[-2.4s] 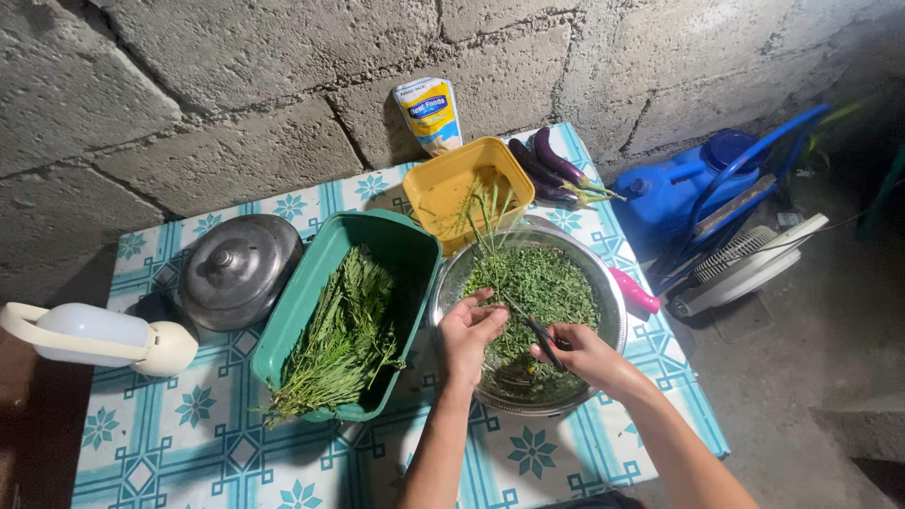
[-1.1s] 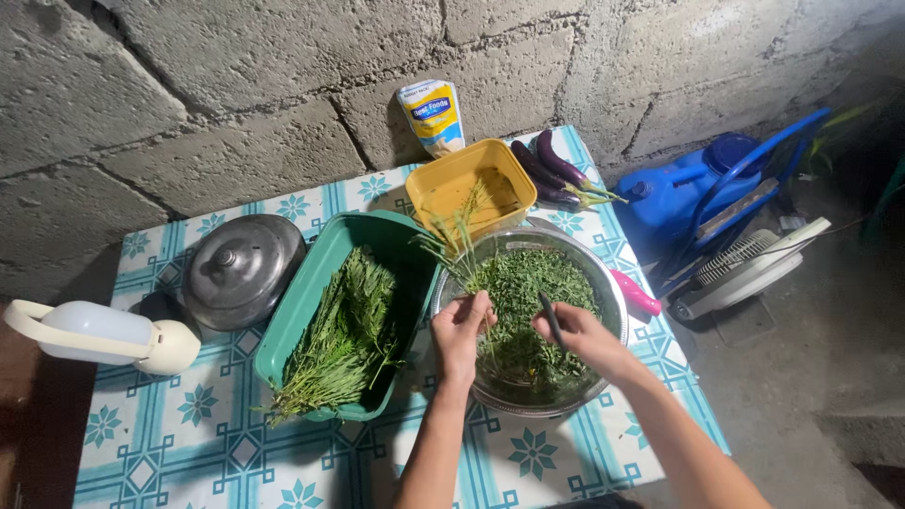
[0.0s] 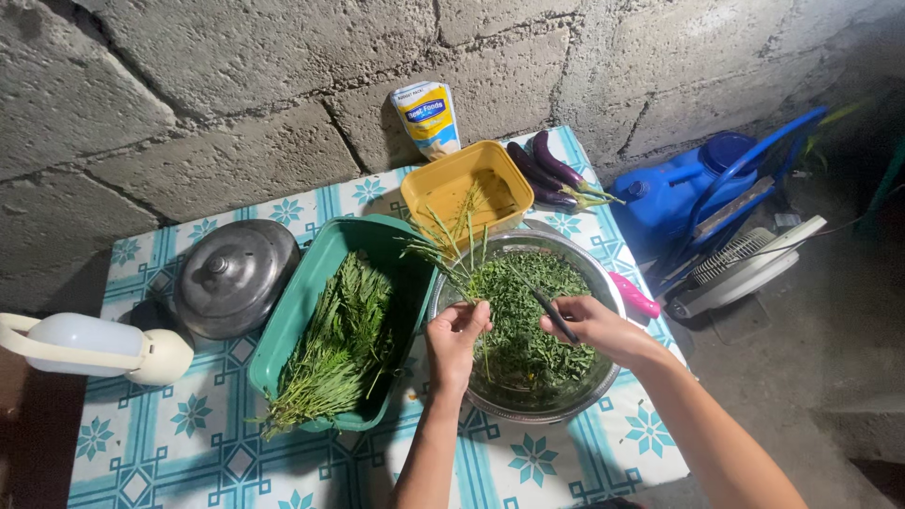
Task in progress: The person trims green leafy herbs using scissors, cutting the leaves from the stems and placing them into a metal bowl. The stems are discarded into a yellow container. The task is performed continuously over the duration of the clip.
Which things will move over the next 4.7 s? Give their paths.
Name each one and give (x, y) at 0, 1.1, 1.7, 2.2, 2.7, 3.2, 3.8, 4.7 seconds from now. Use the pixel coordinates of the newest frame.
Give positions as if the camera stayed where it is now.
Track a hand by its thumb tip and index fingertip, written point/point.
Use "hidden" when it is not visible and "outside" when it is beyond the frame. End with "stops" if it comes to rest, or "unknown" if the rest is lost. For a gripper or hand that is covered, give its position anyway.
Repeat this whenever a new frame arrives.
black-handled scissors: (546, 304) (544, 308) (542, 309) (542, 316) (540, 316) (538, 317) (536, 313) (534, 322)
left hand: (485, 307)/(487, 310) (492, 306)/(492, 307) (494, 305)/(495, 305) (496, 306)/(496, 307) (497, 306)/(497, 306) (495, 303)/(495, 304) (496, 305)/(495, 296) (495, 306)/(476, 286)
right hand: (540, 323)/(551, 332) (540, 328)/(559, 340) (538, 329)/(560, 342) (534, 333)/(557, 346) (533, 336)/(557, 348) stops

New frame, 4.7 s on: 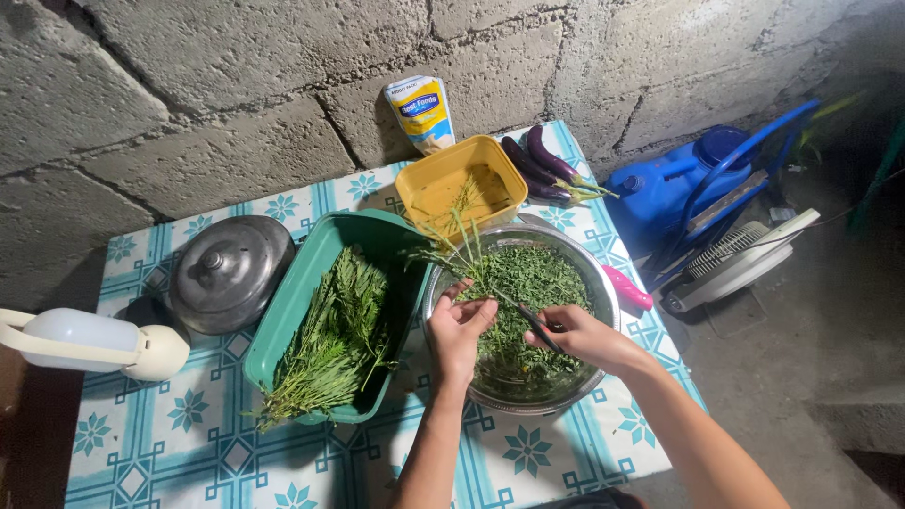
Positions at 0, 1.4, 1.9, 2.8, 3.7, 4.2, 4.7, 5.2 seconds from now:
black-handled scissors: (530, 318) (553, 318) (537, 321) (544, 298) (538, 306) (536, 309) stops
left hand: (491, 303)/(472, 283) (485, 304)/(486, 294) (472, 304)/(475, 301) (475, 304)/(480, 301) (478, 302)/(482, 298) stops
right hand: (524, 337)/(549, 343) (543, 334)/(553, 345) (528, 337)/(534, 342) (535, 312)/(549, 327) (532, 325)/(555, 338) (528, 328)/(548, 340) stops

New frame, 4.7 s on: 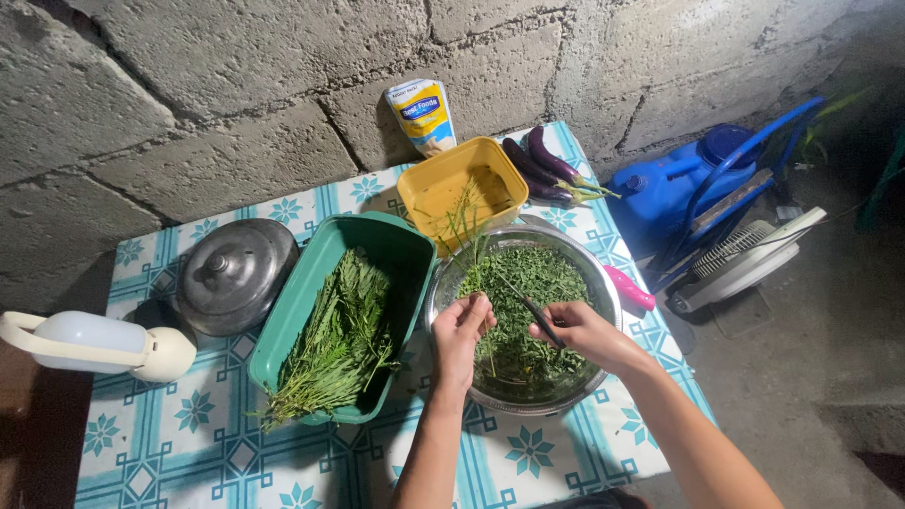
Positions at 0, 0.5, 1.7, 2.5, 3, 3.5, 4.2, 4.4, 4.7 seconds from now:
black-handled scissors: (533, 310) (530, 312) (534, 311) (529, 319) (537, 317) (541, 316) (535, 308) (537, 299) (547, 293)
right hand: (527, 330)/(551, 342) (525, 332)/(552, 341) (527, 331)/(552, 343) (521, 333)/(546, 344) (525, 330)/(545, 338) (530, 330)/(546, 339) (524, 320)/(530, 327) (527, 311)/(541, 322) (536, 309)/(553, 323)

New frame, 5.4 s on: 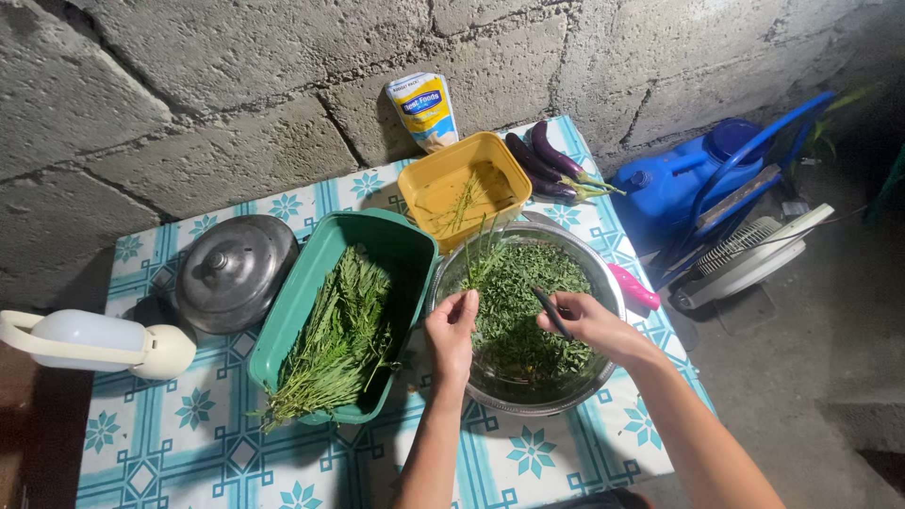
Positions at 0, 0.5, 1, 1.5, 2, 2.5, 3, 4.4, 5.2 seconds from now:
black-handled scissors: (546, 303) (546, 306) (547, 305) (542, 304) (538, 307) (534, 304) (534, 307) (524, 312) (528, 314)
right hand: (538, 319)/(550, 328) (537, 327)/(544, 331) (537, 321)/(552, 332) (533, 320)/(555, 333) (529, 323)/(557, 336) (528, 323)/(555, 334) (528, 326)/(555, 336) stops

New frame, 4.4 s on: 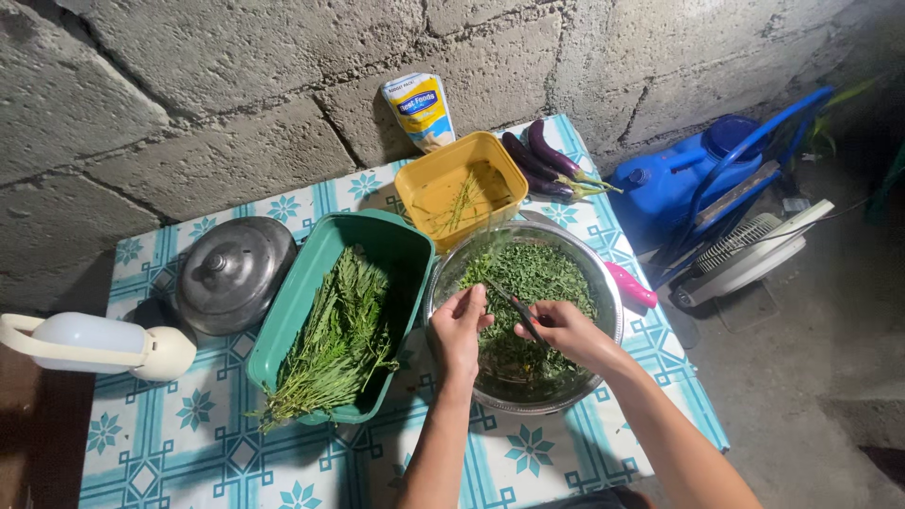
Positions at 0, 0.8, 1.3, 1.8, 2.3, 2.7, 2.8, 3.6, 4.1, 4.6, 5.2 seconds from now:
black-handled scissors: (520, 311) (525, 313) (520, 308) (537, 303) (539, 332) (530, 309) (531, 306) (531, 307) (526, 307) (519, 308) (517, 306)
small bunch of green herb sprigs: (479, 260) (478, 258) (482, 258) (481, 253) (439, 248) (445, 239) (443, 239) (445, 237) (445, 239) (447, 240) (452, 242)
left hand: (478, 290)/(481, 289) (475, 290)/(485, 288) (482, 291)/(489, 290) (478, 292)/(487, 285) (456, 284)/(463, 281) stops
right hand: (516, 329)/(533, 335) (521, 330)/(540, 337) (532, 327)/(534, 329) (545, 320)/(548, 322) (525, 354)/(526, 348) (520, 328)/(530, 341) (521, 328)/(530, 339) (521, 325)/(528, 336) (514, 321)/(527, 333) (508, 321)/(522, 334) (506, 318)/(518, 330)

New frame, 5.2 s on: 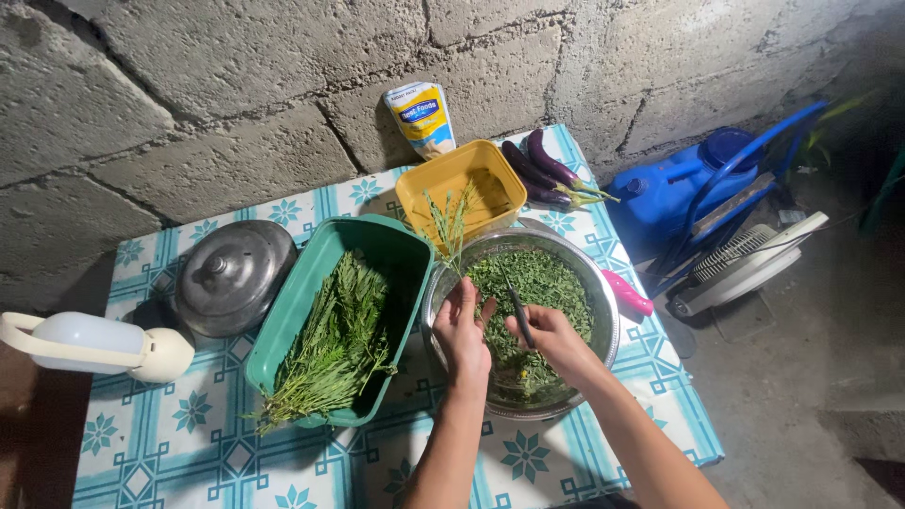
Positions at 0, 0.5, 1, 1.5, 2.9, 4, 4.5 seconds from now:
left hand: (464, 286)/(471, 284) (465, 287)/(471, 283) (466, 288)/(472, 285) (470, 288)/(475, 286) (476, 289)/(479, 286) (480, 288)/(484, 287) (486, 293)/(487, 290)
right hand: (507, 321)/(518, 334) (503, 325)/(512, 334) (500, 329)/(513, 340) (500, 335)/(508, 343) (500, 335)/(517, 347) (500, 334)/(515, 340) (520, 338)/(531, 326)

